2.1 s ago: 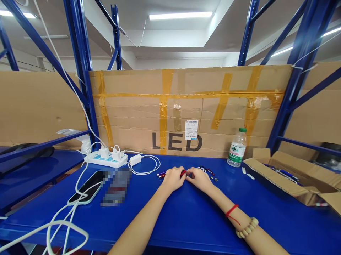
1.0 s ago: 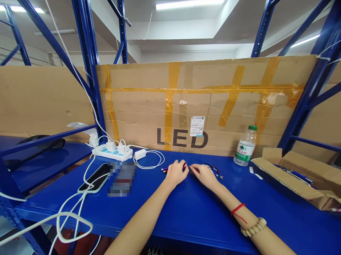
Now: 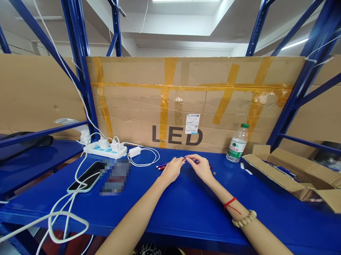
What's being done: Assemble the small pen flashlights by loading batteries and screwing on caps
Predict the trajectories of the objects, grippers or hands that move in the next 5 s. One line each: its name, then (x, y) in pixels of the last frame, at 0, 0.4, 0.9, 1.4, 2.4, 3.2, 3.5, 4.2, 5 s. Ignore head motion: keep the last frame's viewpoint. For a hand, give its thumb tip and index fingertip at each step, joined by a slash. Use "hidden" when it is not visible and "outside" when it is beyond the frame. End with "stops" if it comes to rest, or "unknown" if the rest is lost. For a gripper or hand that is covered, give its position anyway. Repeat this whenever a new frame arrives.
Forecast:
red pen flashlight barrel: (184, 160) (185, 160) (187, 161) (188, 164) (188, 163) (188, 163) (186, 161) (186, 163) (188, 166)
left hand: (184, 162)/(186, 161) (184, 160)/(187, 158) (186, 162)/(189, 162) (188, 166)/(188, 167) (188, 164)/(189, 165) (188, 164)/(191, 162) (187, 162)/(189, 160) (187, 165)/(188, 168) (188, 167)/(190, 168)
right hand: (187, 158)/(185, 158) (187, 158)/(186, 158) (189, 162)/(188, 161) (191, 166)/(193, 167) (190, 164)/(192, 166) (190, 162)/(192, 167) (188, 160)/(191, 164) (189, 165)/(189, 165) (190, 168)/(191, 170)

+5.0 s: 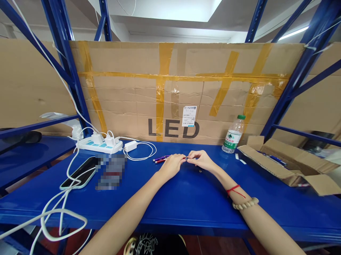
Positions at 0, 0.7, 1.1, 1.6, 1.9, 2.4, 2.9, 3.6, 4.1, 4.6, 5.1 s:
right hand: (187, 161)/(188, 162) (186, 158)/(188, 160) (187, 159)/(188, 159) (187, 157)/(189, 160) (186, 156)/(187, 159) (185, 158)/(187, 161) (188, 152)/(186, 153) (187, 161)/(186, 161) (183, 162)/(184, 164) stops

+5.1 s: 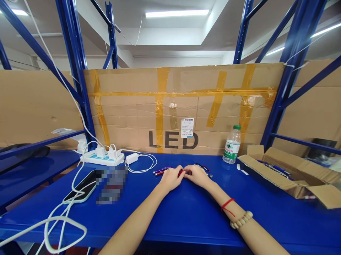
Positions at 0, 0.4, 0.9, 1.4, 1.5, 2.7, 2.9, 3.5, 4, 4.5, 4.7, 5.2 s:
red pen flashlight barrel: (180, 173) (180, 173) (180, 171) (176, 167) (177, 167) (184, 170) (184, 173) (183, 173) (181, 175) (180, 173) (180, 171) (181, 169)
small silver flashlight cap: hidden hidden hidden (182, 165) (182, 165) (185, 170) (185, 173) (185, 172) hidden hidden hidden hidden
right hand: (183, 174)/(183, 175) (183, 174)/(183, 175) (182, 178)/(184, 176) (184, 164)/(182, 164) (183, 164)/(182, 163) (185, 172)/(187, 173) (185, 175)/(187, 176) (184, 173)/(189, 175) (183, 174)/(188, 176) (182, 170)/(187, 175) (183, 170)/(187, 175) (182, 166)/(185, 175)

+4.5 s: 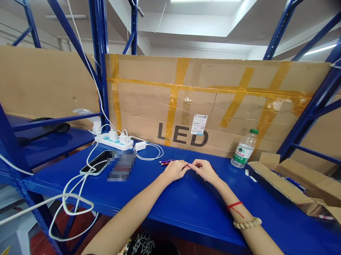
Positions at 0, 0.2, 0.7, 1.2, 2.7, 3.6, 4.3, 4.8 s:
right hand: (189, 164)/(192, 170) (189, 164)/(193, 169) (189, 160)/(190, 169) (193, 161)/(188, 159) (189, 161)/(187, 163) (188, 162)/(189, 165) (188, 161)/(191, 165) (191, 165)/(193, 167)

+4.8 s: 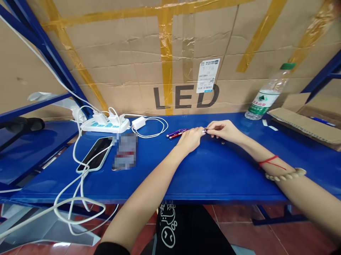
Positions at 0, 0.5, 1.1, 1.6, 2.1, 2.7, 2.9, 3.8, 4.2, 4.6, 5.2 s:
red pen flashlight barrel: (204, 131) (204, 132) (203, 129) (202, 128) (199, 125) (204, 129) (205, 131) (204, 130) stops
small silver flashlight cap: (206, 130) (206, 131) hidden hidden (202, 124) (207, 128) (207, 130) (206, 129) (206, 129) (205, 128) hidden
left hand: (204, 133)/(204, 134) (204, 134)/(204, 134) (205, 130)/(206, 129) (204, 129)/(200, 129) (200, 128)/(199, 127) (204, 131)/(206, 132) (205, 132)/(206, 134) (203, 132)/(204, 129) (203, 132)/(204, 130) stops
right hand: (207, 132)/(208, 133) (206, 133)/(211, 136) (204, 126)/(210, 132) (204, 126)/(207, 132) (204, 126)/(201, 125) (209, 130)/(208, 130) (209, 132)/(209, 132) (206, 131)/(208, 133) (205, 131)/(205, 132) (205, 131)/(205, 132) (204, 128)/(206, 132)

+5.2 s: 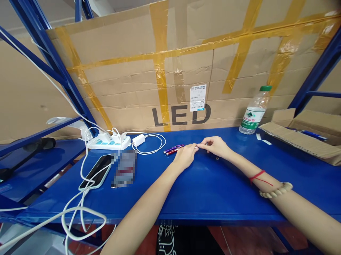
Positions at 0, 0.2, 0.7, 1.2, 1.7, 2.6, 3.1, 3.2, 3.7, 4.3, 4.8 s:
left hand: (198, 149)/(198, 149) (198, 148)/(199, 147) (197, 148)/(198, 147) (196, 146)/(197, 146) (195, 144)/(197, 143) (198, 149)/(198, 149) (198, 146)/(197, 148) (198, 146)/(197, 148) (198, 145)/(197, 146) (195, 142)/(195, 141) (196, 143)/(195, 141)
right hand: (197, 145)/(201, 148) (197, 144)/(202, 148) (197, 143)/(201, 148) (197, 143)/(201, 148) (198, 144)/(198, 144) (200, 150)/(204, 150) (198, 145)/(205, 149) (198, 144)/(205, 148) (197, 141)/(202, 146) (197, 140)/(195, 143) (196, 139)/(195, 138)

